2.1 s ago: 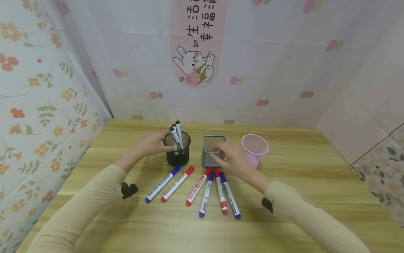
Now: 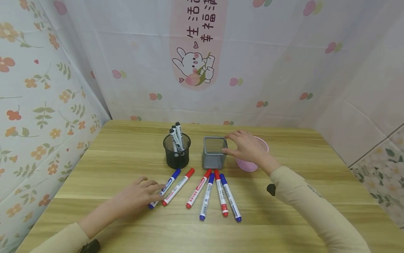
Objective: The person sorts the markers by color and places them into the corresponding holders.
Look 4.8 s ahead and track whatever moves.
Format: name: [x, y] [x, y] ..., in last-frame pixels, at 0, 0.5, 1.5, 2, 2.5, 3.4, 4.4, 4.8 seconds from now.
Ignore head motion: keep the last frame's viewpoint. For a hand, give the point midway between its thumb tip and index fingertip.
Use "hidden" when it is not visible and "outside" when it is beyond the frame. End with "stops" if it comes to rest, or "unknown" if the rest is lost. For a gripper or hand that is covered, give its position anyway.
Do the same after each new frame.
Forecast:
blue-capped white marker: [164, 189] [157, 191] [153, 194] [165, 184] [184, 171] [203, 141] [213, 128] [214, 131]
left hand: [159, 204] [159, 204] [159, 201] [172, 188] [189, 171] [207, 138] [217, 122] [219, 125]

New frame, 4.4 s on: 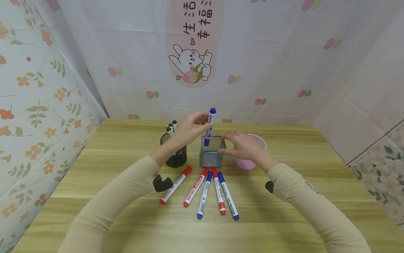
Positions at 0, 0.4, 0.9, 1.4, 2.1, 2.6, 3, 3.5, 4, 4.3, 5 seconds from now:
blue-capped white marker: [210, 126] [211, 129] [208, 136] [206, 144] stops
blue-capped white marker: [205, 195] [205, 195] [205, 195] [205, 195] [205, 195] [205, 195] [205, 195] [206, 193] [207, 193] [207, 194] [211, 208]
left hand: [214, 121] [216, 124] [213, 132] [211, 140] [209, 132] [211, 175] [205, 205] [204, 217] [205, 218] [209, 221] [220, 217]

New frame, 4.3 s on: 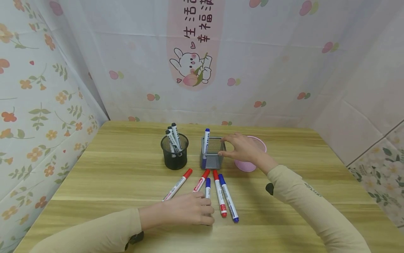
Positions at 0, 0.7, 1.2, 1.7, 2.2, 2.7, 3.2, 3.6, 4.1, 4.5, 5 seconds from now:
blue-capped white marker: [208, 196] [211, 209] [211, 194] [214, 172] [212, 147] [212, 129] [211, 125] [211, 130] [210, 137] [210, 147] [212, 148]
left hand: [209, 223] [220, 219] [219, 188] [221, 165] [219, 135] [217, 116] [217, 111] [217, 117] [215, 126] [215, 137] [214, 137]

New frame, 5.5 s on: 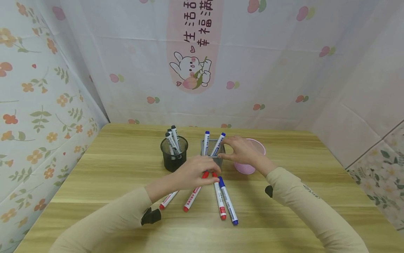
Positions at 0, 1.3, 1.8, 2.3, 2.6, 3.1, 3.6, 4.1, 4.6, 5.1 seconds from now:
blue-capped white marker: [228, 200] [226, 195] [229, 196] [227, 199] [228, 206] [230, 215] [228, 219] [224, 209] [220, 186] [218, 170]
left hand: [221, 178] [238, 227] [234, 223] [236, 227] [237, 231] [242, 232] [241, 226] [236, 205] [230, 180] [226, 162]

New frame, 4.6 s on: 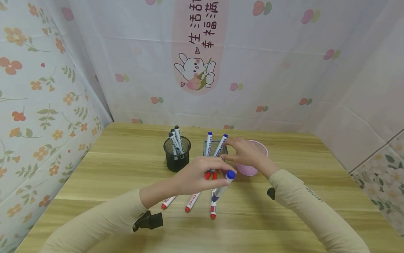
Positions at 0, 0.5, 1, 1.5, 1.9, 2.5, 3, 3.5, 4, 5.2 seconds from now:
blue-capped white marker: [223, 186] [221, 171] [219, 158] [219, 146] [219, 137] [219, 132] [220, 130] [217, 136] [214, 148] [215, 155]
left hand: [234, 180] [229, 163] [227, 147] [227, 134] [226, 126] [227, 119] [227, 119] [224, 125] [221, 136] [190, 181]

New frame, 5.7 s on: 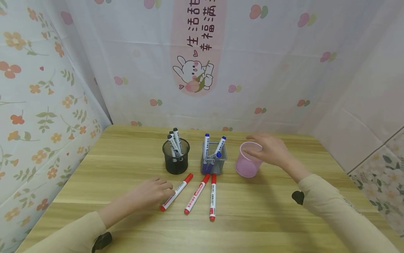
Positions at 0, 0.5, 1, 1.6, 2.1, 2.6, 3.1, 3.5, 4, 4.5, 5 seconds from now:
red-capped white marker: [177, 193] [178, 193] [179, 193] [177, 196] [177, 198] [178, 194] [191, 193] [209, 193] [222, 191] [235, 180] [243, 164]
left hand: [170, 198] [172, 205] [175, 209] [175, 213] [177, 213] [181, 206] [201, 197] [217, 196] [230, 189] [244, 174] [252, 157]
right hand: [248, 146] [261, 152] [262, 155] stops

